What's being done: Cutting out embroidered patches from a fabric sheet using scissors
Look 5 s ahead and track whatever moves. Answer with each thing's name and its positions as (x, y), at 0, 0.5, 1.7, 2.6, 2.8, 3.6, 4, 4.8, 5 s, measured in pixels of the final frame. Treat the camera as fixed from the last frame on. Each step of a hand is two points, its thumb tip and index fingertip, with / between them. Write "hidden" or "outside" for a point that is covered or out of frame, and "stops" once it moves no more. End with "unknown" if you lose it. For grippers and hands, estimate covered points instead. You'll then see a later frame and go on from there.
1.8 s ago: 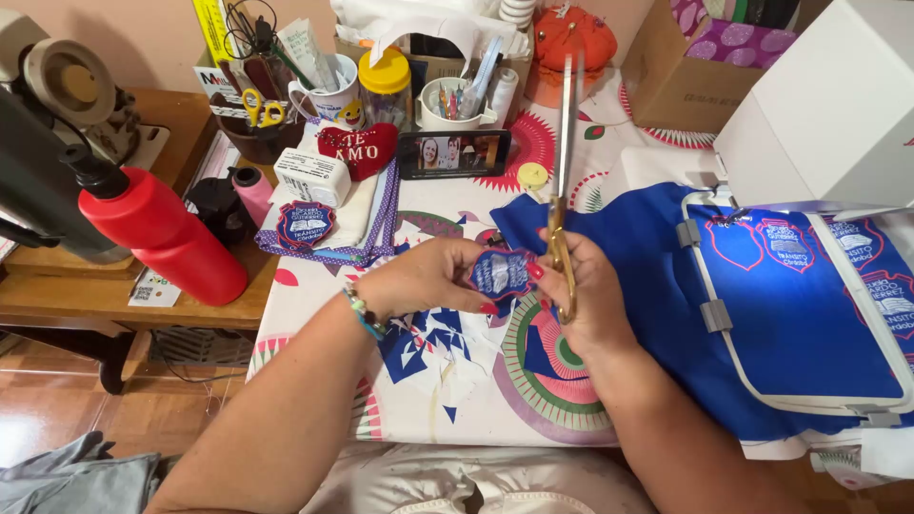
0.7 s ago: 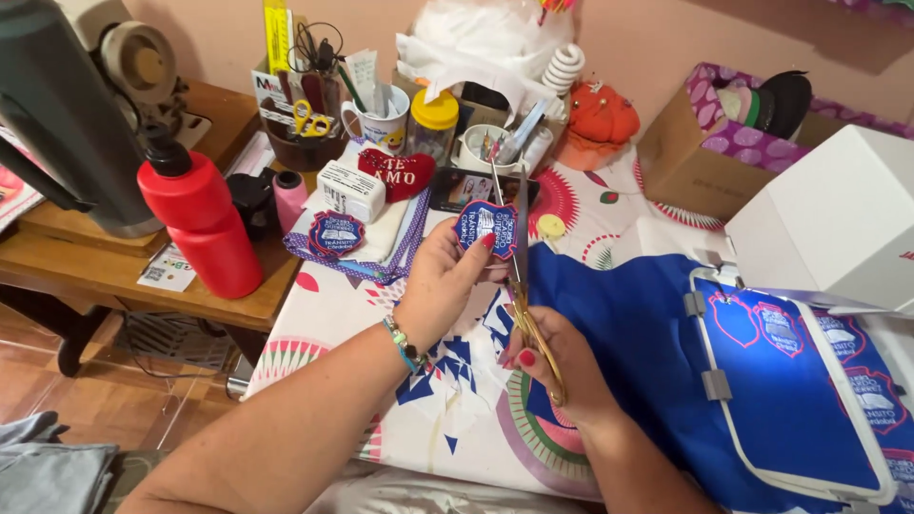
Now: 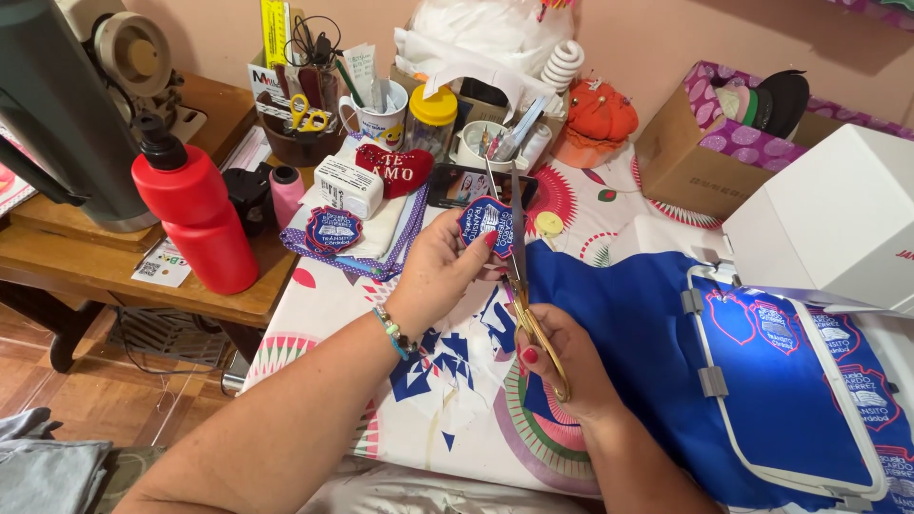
blue embroidered shield patch: (487, 226) (495, 224) (496, 234) (479, 251) (479, 256) (482, 264) (487, 263) stops
left hand: (493, 237)/(495, 230) (499, 234)/(497, 232) (499, 262)/(503, 256) (489, 264)/(489, 239) (495, 271)/(495, 256) (497, 264)/(498, 257) (492, 263)/(498, 253) (504, 258)/(510, 249) (506, 260)/(513, 253)

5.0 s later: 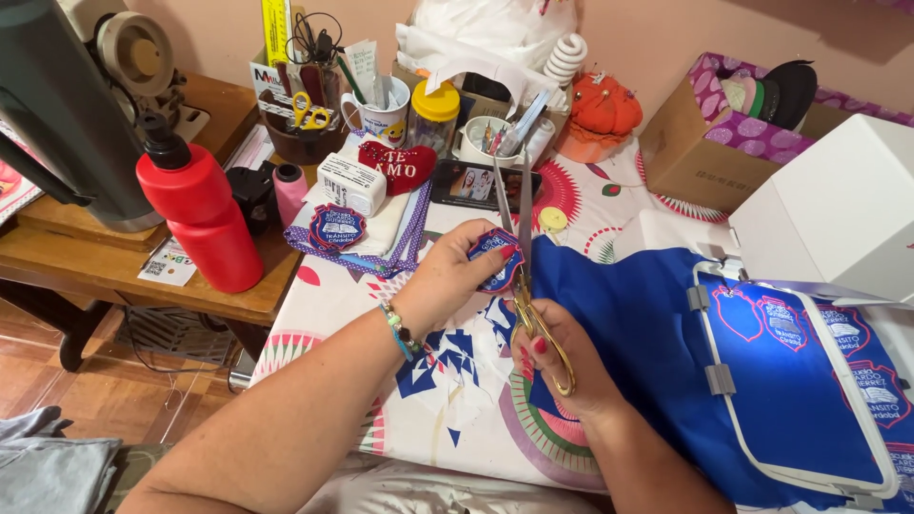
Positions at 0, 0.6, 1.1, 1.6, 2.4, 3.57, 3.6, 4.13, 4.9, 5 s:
gold-handled scissors: (521, 283) (520, 288) (522, 287) (549, 267) (562, 261) (514, 289) stops
blue embroidered shield patch: (496, 260) (506, 271) (507, 270) (499, 270) (532, 288) (472, 232) (472, 232) (487, 214) (485, 221) (486, 222)
left hand: (509, 255)/(516, 248) (507, 260)/(512, 264) (517, 262)/(519, 270) (512, 275)/(511, 267) (532, 301)/(538, 299) (493, 246)/(497, 232) (493, 246)/(497, 232) (496, 237)/(496, 225) (491, 247)/(492, 239) (490, 247)/(491, 239)
right hand: (531, 338)/(511, 310) (534, 332)/(510, 313) (532, 332)/(507, 310) (550, 323)/(541, 293) (537, 312)/(546, 286) (528, 349)/(523, 321) stops

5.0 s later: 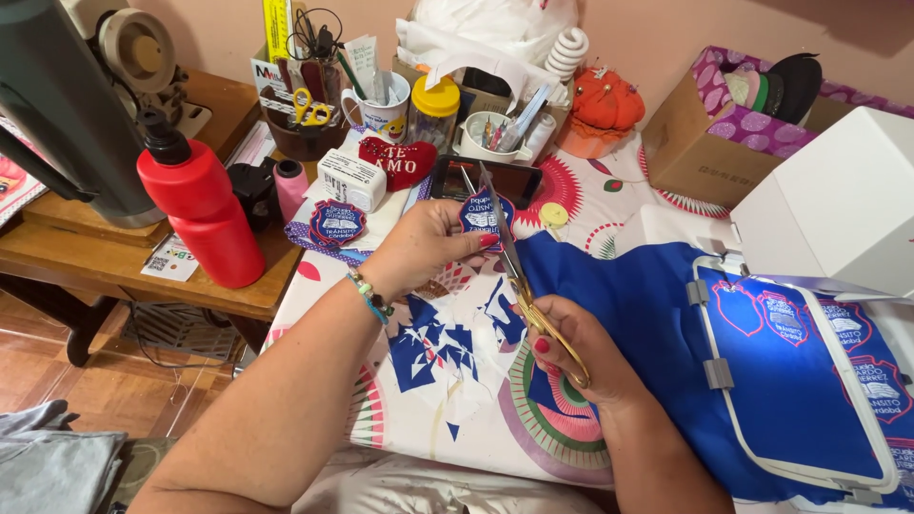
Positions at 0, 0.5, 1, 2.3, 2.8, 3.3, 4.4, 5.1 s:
gold-handled scissors: (520, 284) (518, 282) (520, 281) (522, 282) (522, 283) (523, 280) (530, 277) (540, 275)
blue embroidered shield patch: (486, 217) (482, 226) (477, 236) (486, 256) (497, 265) (499, 262) (510, 261) (504, 269)
left hand: (490, 243)/(491, 235) (503, 252)/(506, 242) (498, 256)/(490, 224) (502, 251)/(504, 242) (503, 251)/(508, 251) (502, 245)/(507, 244) (513, 246)/(514, 247) (507, 265)/(507, 241)
right hand: (530, 340)/(525, 316) (528, 340)/(522, 310) (528, 337)/(521, 311) (532, 338)/(526, 310) (538, 334)/(520, 310) (534, 331)/(523, 307) (542, 326)/(514, 304) (553, 331)/(533, 295)

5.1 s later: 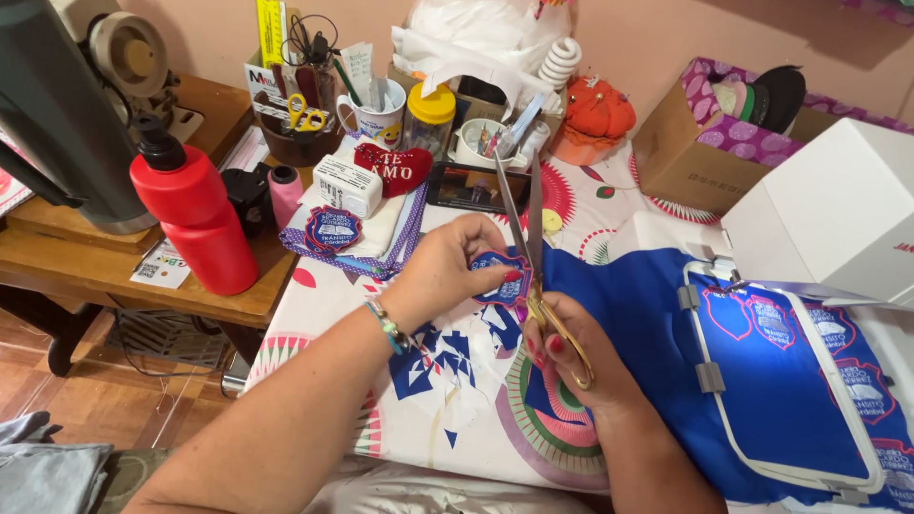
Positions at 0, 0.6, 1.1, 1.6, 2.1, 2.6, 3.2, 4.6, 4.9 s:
gold-handled scissors: (536, 283) (567, 268) (581, 262) (539, 281) (516, 289) stops
blue embroidered shield patch: (500, 277) (509, 312) (524, 294) (484, 214) (485, 215) (488, 216) (485, 210) (507, 222) (487, 223)
left hand: (503, 273)/(502, 249) (520, 311)/(523, 266) (542, 334)/(545, 309) (490, 233)/(487, 226) (487, 238)/(494, 223) (488, 240)/(494, 235) (483, 243)/(484, 239) (493, 249)/(493, 248) (494, 250)/(496, 250)
right hand: (548, 338)/(528, 302) (542, 315)/(555, 281) (545, 311)/(562, 278) (541, 324)/(526, 302) (531, 339)/(514, 315) (527, 344)/(519, 317) (527, 345)/(523, 320) (527, 344)/(517, 314) (531, 344)/(516, 312)

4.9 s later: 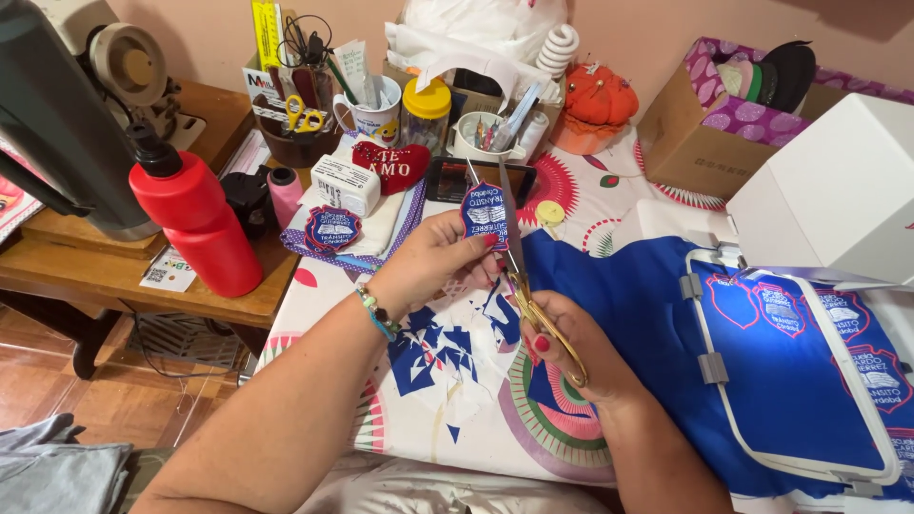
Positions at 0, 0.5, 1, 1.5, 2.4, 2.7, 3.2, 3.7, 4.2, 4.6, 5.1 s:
gold-handled scissors: (518, 281) (518, 279) (517, 278) (520, 277) (520, 279) (521, 278) (595, 244) (568, 257) (569, 254) (573, 252) (580, 252)
blue embroidered shield patch: (486, 217) (487, 221) (477, 228) (475, 227) (490, 255) (494, 251) (527, 280) (526, 313) stops
left hand: (493, 244)/(495, 244) (497, 250)/(499, 247) (485, 240)/(487, 253) (494, 234)/(492, 228) (513, 257)/(505, 252) (518, 254)/(512, 255) (528, 287)/(531, 288) (530, 302)/(556, 281) (524, 292)/(545, 280) (523, 298)/(539, 291) (533, 309)/(539, 290)
right hand: (533, 337)/(517, 306) (528, 337)/(520, 300) (526, 337)/(522, 303) (529, 331)/(523, 303) (523, 325)/(515, 303) (525, 324)/(511, 299) (563, 293)/(576, 260) (540, 309)/(562, 268) (546, 305)/(557, 272) (544, 306)/(560, 270) (545, 309)/(566, 266)

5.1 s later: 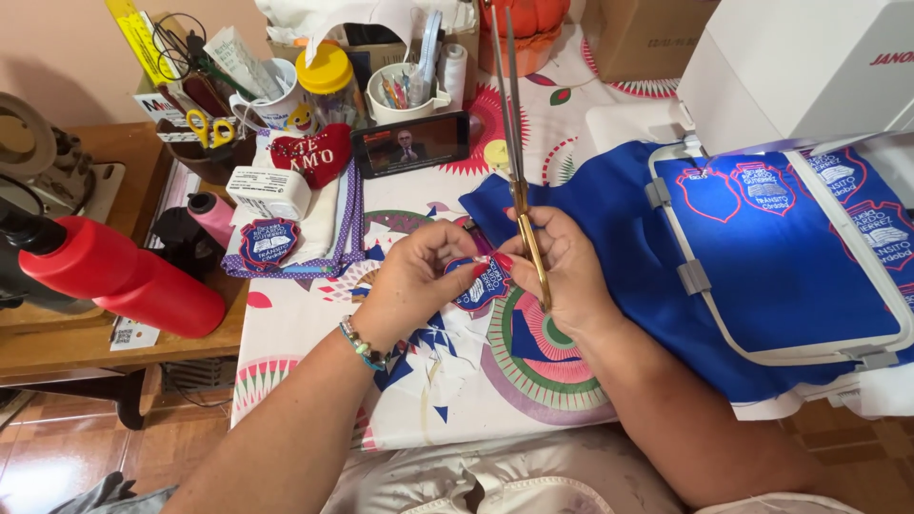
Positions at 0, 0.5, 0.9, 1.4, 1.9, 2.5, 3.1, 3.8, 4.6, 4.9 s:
gold-handled scissors: (521, 194) (495, 217) (477, 220) (478, 221) (476, 221) (476, 227) (476, 228) (470, 250) (510, 201) (514, 198)
blue embroidered shield patch: (477, 280) (441, 231) (419, 228) (395, 226) (395, 224) (399, 226) (398, 226) (418, 223) (461, 243) (479, 257)
left hand: (482, 271)/(483, 250) (437, 224)/(416, 209) (416, 218)/(392, 202) (408, 215)/(379, 192) (416, 217)/(378, 197) (415, 219)/(381, 188) (415, 219)/(382, 185) (417, 207)/(410, 184) (448, 222)/(451, 225) (469, 239)/(475, 238)
right hand: (499, 267)/(512, 213) (477, 279)/(506, 210) (475, 275)/(501, 215) (475, 280)/(500, 221) (475, 276)/(502, 215) (474, 286)/(495, 225) (473, 287)/(493, 231) (473, 302)/(486, 268) (502, 253)/(503, 224) (501, 262)/(510, 218)

